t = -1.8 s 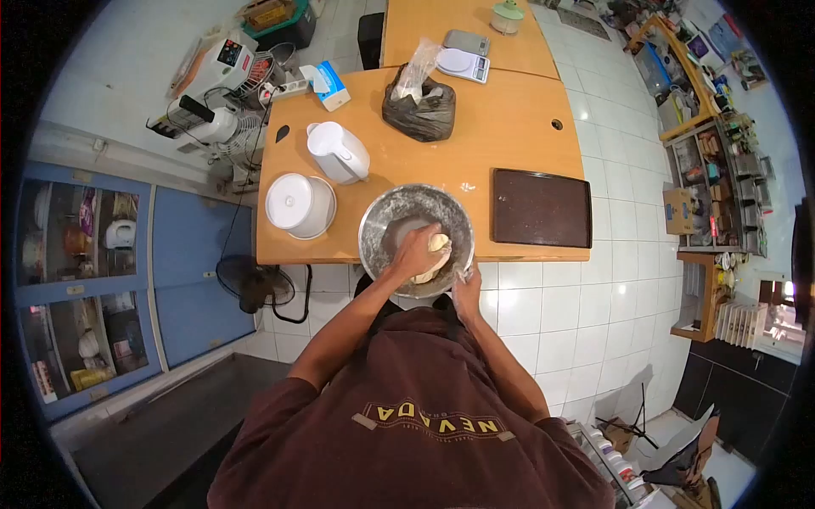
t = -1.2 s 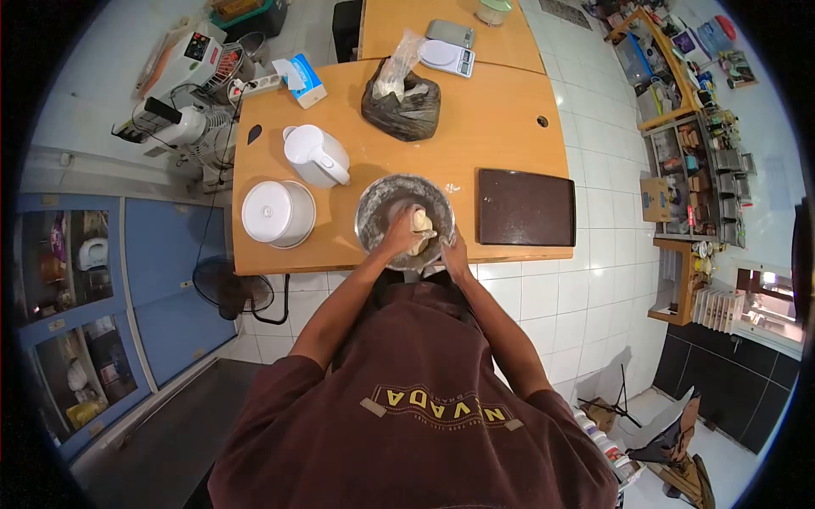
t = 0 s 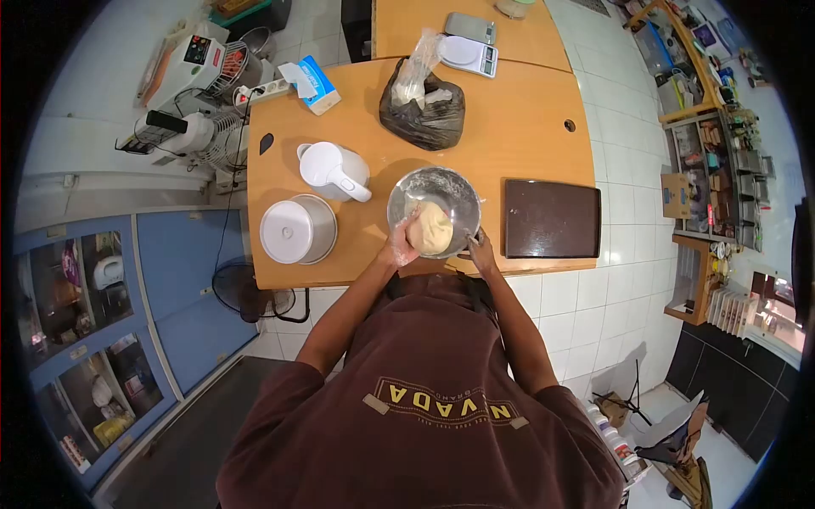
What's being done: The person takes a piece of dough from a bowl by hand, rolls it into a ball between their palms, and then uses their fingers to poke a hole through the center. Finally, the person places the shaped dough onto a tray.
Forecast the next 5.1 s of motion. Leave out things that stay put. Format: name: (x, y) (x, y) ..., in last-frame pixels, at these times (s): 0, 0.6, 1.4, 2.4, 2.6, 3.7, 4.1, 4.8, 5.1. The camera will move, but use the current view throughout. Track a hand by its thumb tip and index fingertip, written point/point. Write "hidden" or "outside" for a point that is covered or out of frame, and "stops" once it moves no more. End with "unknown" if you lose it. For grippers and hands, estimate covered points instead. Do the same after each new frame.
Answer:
large lump of dough: (432, 229) (444, 234) (441, 238) (435, 255) (423, 267) (418, 253) (427, 260) (413, 248) (411, 251)
left hand: (417, 207)/(434, 205) (455, 242)/(440, 190) (457, 250)/(448, 216) (451, 265)/(448, 237) (439, 260)/(444, 234) (435, 255)/(434, 197) (451, 269)/(441, 213) (430, 256)/(422, 199) (432, 259)/(422, 198)
right hand: (466, 233)/(469, 222) (441, 237)/(443, 202) (477, 212)/(474, 203) (492, 195)/(468, 204) (450, 244)/(451, 222) (445, 230)/(439, 220) (466, 218)/(457, 218) (442, 242)/(437, 214) (430, 241)/(431, 211)

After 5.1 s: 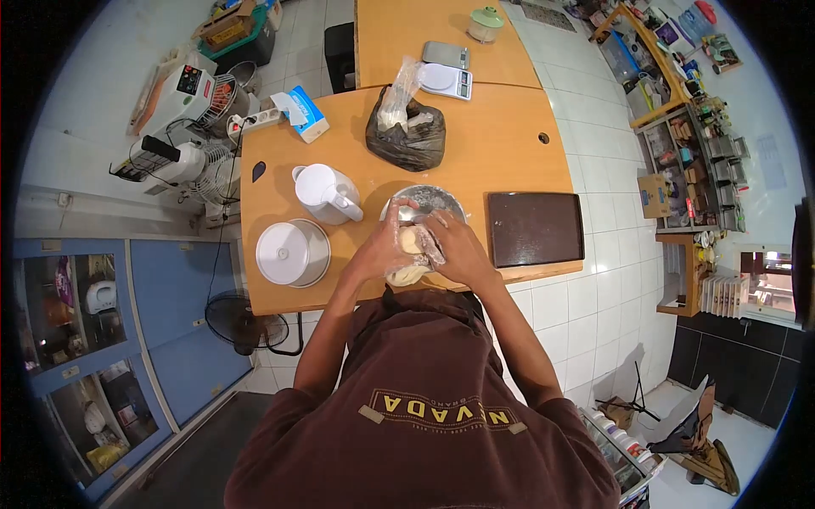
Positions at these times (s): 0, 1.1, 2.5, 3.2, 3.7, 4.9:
large lump of dough: (409, 253) (422, 232) (419, 228) (419, 216) stops
small piece of dough: hidden hidden (451, 207) (440, 219) (435, 226) (467, 225)
left hand: (428, 262)/(414, 206) (421, 243)/(431, 218) (418, 236)/(411, 212) (434, 223)/(434, 218) (427, 227)/(428, 220) (457, 229)/(462, 220)
right hand: (425, 245)/(424, 217) (430, 227)/(439, 229) (453, 213)/(447, 195) (438, 225)/(434, 208) (435, 231)/(427, 210) (476, 233)/(469, 209)

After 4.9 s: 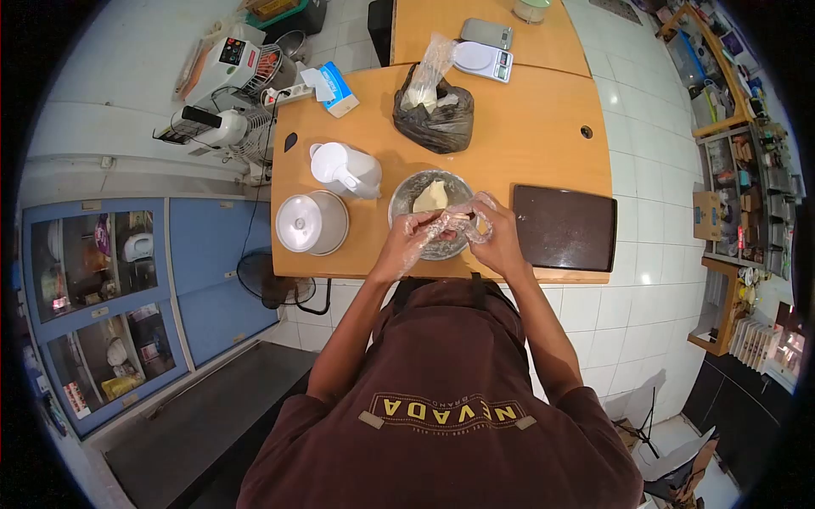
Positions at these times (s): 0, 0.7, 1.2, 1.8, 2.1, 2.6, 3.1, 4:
small piece of dough: (456, 221) (463, 214) (449, 227) hidden hidden hidden hidden (422, 258)
left hand: (442, 224)/(453, 215) (442, 211)/(461, 202) (423, 182)/(481, 169) (406, 186)/(442, 152) (439, 262)/(437, 164) (393, 240)/(427, 151) (374, 240)/(401, 142) (356, 272)/(396, 144)
right hand: (467, 231)/(460, 204) (475, 223)/(471, 206) (464, 247)/(454, 229) (449, 259)/(443, 184) (495, 220)/(478, 142) (475, 254)/(441, 161) (474, 280)/(433, 177) (456, 251)/(438, 129)

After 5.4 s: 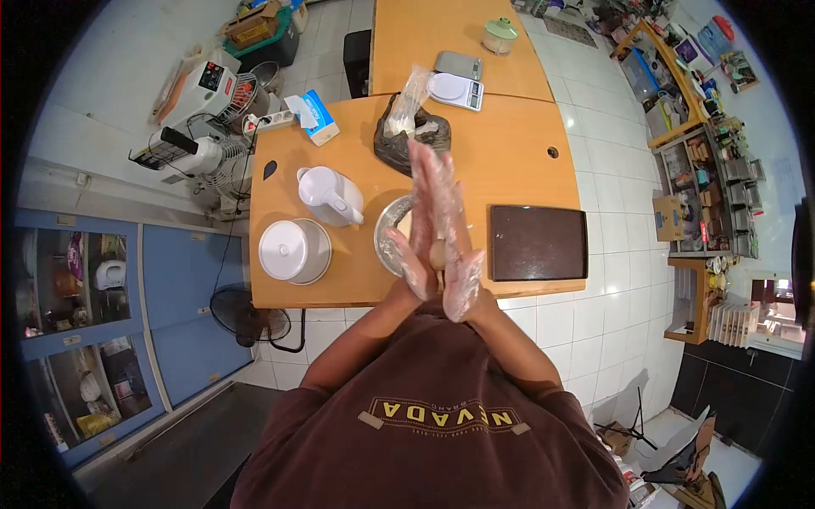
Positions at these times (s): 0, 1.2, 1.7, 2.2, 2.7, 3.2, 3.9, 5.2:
small piece of dough: (438, 255) hidden hidden hidden (444, 257) (453, 256) (465, 255) (457, 250)
left hand: (377, 235)/(414, 155) (405, 216)/(429, 139) (385, 195)/(419, 135) (367, 206)/(393, 124) (363, 231)/(398, 137) (384, 218)/(419, 150) (402, 235)/(449, 161) (416, 197)/(472, 176)
right hand: (441, 250)/(424, 162) (476, 245)/(445, 161) (460, 273)/(442, 184) (466, 275)/(446, 188) (456, 260)/(448, 180) (463, 278)/(439, 188) (467, 238)/(463, 157) (468, 248)/(471, 211)

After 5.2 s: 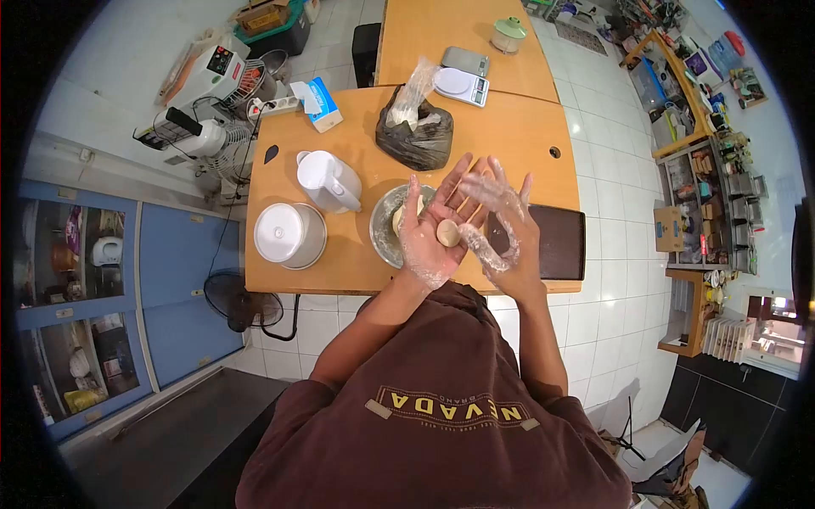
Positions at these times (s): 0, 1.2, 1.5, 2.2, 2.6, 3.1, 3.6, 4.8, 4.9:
small piece of dough: (448, 233) (444, 235) (440, 235) (427, 235) (446, 231) (439, 226) hidden hidden (470, 229)
left hand: (410, 175)/(468, 159) (412, 184)/(462, 168) (421, 208)/(467, 173) (371, 210)/(409, 110) (386, 202)/(424, 112) (385, 169)/(418, 108) (433, 153)/(424, 116) (389, 249)/(431, 135) (405, 259)/(447, 146)
right hand: (459, 228)/(464, 190) (442, 249)/(444, 227) (455, 220)/(460, 156) unknown

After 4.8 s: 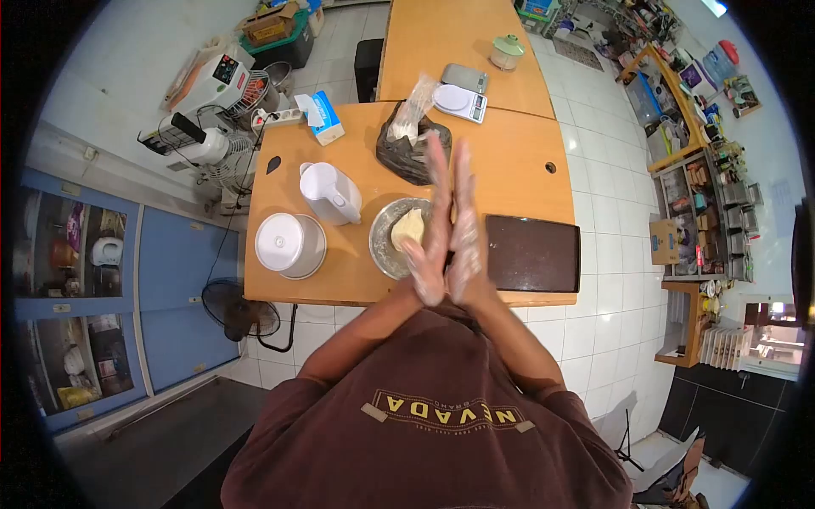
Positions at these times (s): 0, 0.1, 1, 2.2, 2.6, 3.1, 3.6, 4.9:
small piece of dough: hidden (468, 234) (439, 242) (452, 238) stops
left hand: (393, 249)/(432, 147) (408, 260)/(447, 158) (403, 182)/(464, 168) (422, 229)/(456, 225) (431, 232)/(451, 223) (440, 235)/(453, 219) stops
right hand: (424, 227)/(468, 148) (429, 217)/(477, 141) (502, 216)/(499, 155) (457, 250)/(458, 232) (453, 255)/(455, 229) (457, 258)/(461, 232) (469, 259)/(468, 239) (473, 254)/(468, 232)

